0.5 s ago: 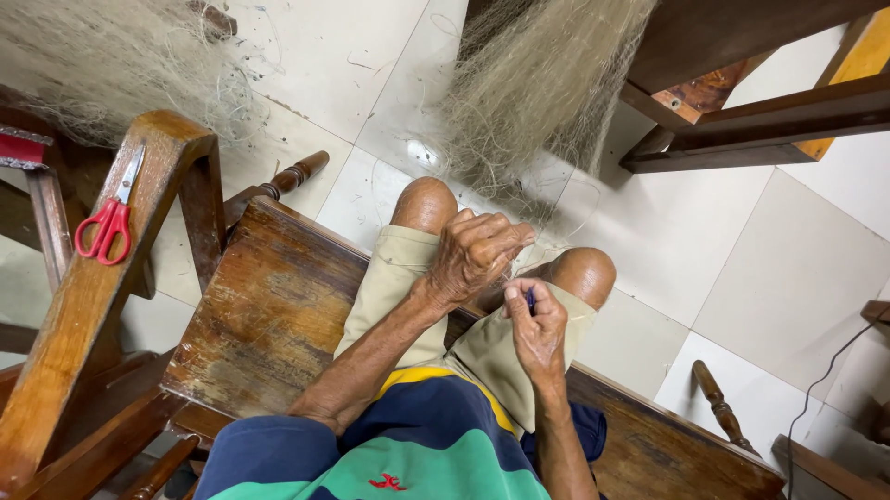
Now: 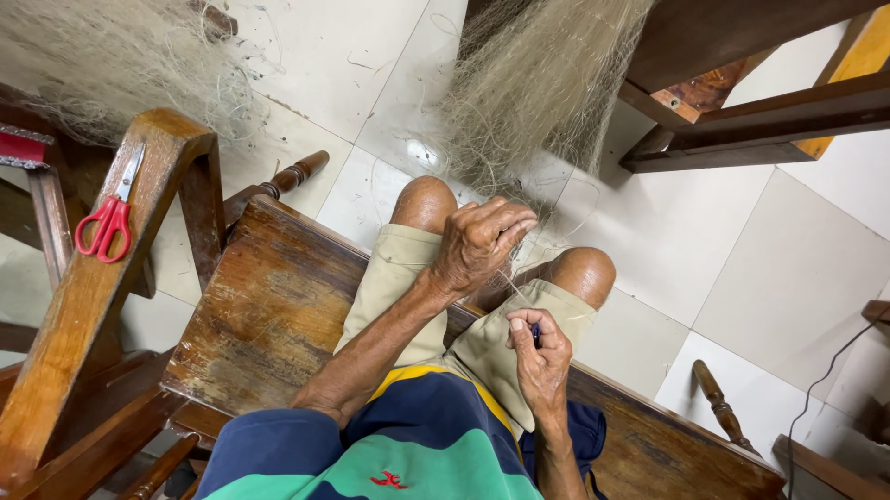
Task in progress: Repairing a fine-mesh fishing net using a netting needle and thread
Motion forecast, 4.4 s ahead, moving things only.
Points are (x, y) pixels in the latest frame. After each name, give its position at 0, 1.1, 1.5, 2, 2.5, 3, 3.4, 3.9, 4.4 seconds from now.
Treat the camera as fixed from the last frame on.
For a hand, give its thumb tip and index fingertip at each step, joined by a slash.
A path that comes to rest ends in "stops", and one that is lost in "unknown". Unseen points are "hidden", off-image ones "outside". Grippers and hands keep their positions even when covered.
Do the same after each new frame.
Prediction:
blue netting needle: (534, 332) (547, 359) (539, 361) (571, 372) (588, 374) (597, 379) (590, 376) (589, 377) (535, 376)
left hand: (534, 220)/(531, 215) (530, 200)/(534, 178) (542, 212)/(556, 199) (543, 225)/(559, 206) (534, 216)/(553, 222) (530, 216)/(540, 219) (535, 223)/(540, 223) (532, 222)/(536, 223) (526, 226)/(527, 225)
right hand: (517, 319)/(510, 320) (528, 359)/(514, 362) (519, 359)/(509, 364) (551, 369)/(545, 373) (569, 371)/(563, 373) (577, 375)/(572, 378) (571, 370)/(566, 373) (569, 370)/(565, 374) (516, 372)/(512, 380)

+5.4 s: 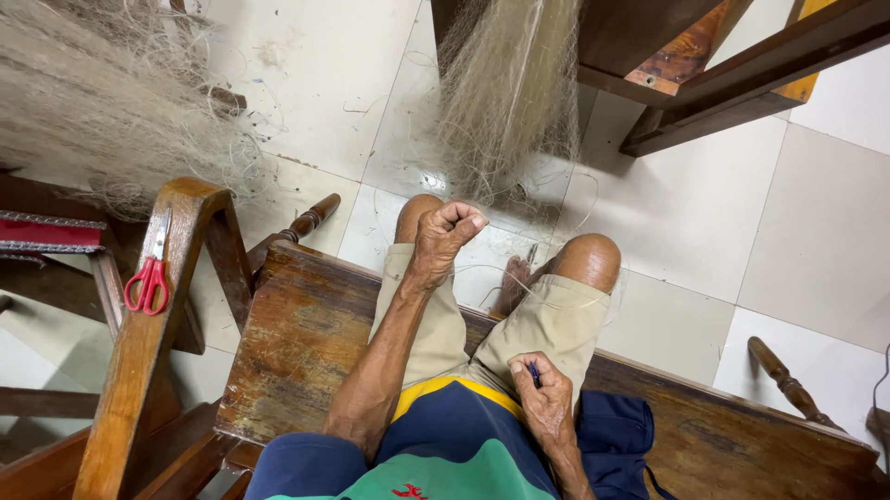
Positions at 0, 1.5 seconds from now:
blue netting needle: (533, 371) (539, 218)
left hand: (483, 218)/(481, 221) (498, 231)/(498, 230)
right hand: (516, 366)/(513, 371) (504, 199)/(504, 203)

